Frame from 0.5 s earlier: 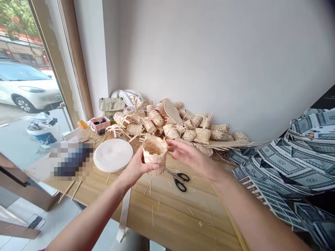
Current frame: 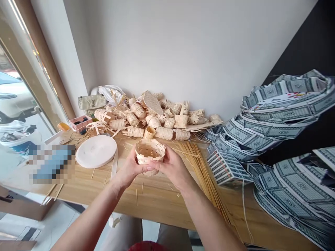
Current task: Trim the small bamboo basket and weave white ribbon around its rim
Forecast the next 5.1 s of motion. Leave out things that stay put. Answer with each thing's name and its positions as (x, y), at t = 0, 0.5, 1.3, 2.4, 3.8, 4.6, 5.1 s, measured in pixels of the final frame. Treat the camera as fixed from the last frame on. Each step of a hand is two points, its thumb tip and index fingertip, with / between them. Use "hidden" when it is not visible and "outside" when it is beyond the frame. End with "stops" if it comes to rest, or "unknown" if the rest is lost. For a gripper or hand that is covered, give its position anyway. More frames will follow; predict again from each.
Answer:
small woven bamboo basket: (150, 155) (156, 164) (153, 165) (112, 171) (127, 181) (129, 188) (130, 189)
black-handled scissors: hidden hidden hidden (158, 164) (151, 171) (153, 176) (155, 177)
left hand: (154, 167)/(148, 145) (156, 163)/(155, 151) (155, 179)/(152, 151) (111, 187)/(115, 154) (123, 205)/(130, 164) (123, 215)/(132, 168) (122, 215)/(133, 170)
right hand: (149, 161)/(151, 144) (161, 169)/(155, 149) (156, 171)/(156, 151) (163, 168)/(161, 164) (157, 174)/(147, 164) (163, 175)/(153, 172) (167, 175)/(158, 174)

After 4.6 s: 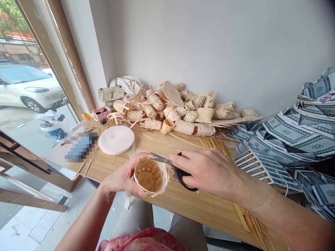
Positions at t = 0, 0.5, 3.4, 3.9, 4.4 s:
black-handled scissors: (174, 167) (177, 169) (177, 150) (187, 152) (187, 152)
right hand: (186, 168)/(175, 164) (190, 168)/(180, 167) (184, 156)/(183, 156) (236, 177)/(243, 185) outside

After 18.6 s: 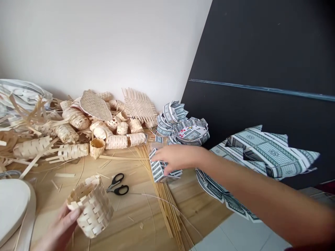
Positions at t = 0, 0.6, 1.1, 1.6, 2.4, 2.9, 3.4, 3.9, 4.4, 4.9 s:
small woven bamboo basket: (91, 206) (93, 207) (93, 209) (91, 210) outside hidden outside outside outside outside
black-handled scissors: (115, 186) (115, 186) (115, 186) (115, 186) (115, 186) (114, 186) (131, 197) outside (95, 249) (101, 250)
small playing-card house: (162, 166) (162, 161) (175, 159) (175, 158) (175, 171) stops
left hand: (80, 203)/(87, 189) (83, 204)/(90, 184) (85, 207)/(90, 185) (83, 208)/(92, 185) outside/(55, 206) unknown
right hand: (165, 167)/(153, 157) (163, 172)/(157, 156) (182, 167)/(176, 158) (174, 173)/(171, 162) (132, 194)/(124, 196) (118, 190)/(115, 185) (129, 207)/(122, 192) outside/(93, 241) (109, 248)/(80, 249) (117, 245)/outside

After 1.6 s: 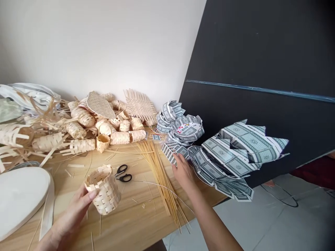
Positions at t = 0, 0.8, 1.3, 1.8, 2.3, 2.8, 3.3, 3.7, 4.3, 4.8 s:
small woven bamboo basket: (103, 190) (78, 209) outside (54, 249) outside outside outside outside (62, 246) outside
black-handled scissors: (121, 174) (121, 174) (120, 175) (135, 178) (127, 214) (110, 212) (114, 212) (116, 210) (134, 193) (130, 207)
small playing-card house: (173, 151) (173, 160) stops
left hand: (98, 185)/(102, 172) (79, 230)/(79, 180) unknown
right hand: (173, 164)/(170, 155) (136, 178)/(130, 181) (123, 178)/(121, 175) (134, 183)/(128, 175) (122, 225)/(109, 204) (120, 209)/(99, 209) (126, 207)/(109, 211) (125, 207)/(111, 208) (117, 207)/(115, 192) (117, 222)/(116, 200)

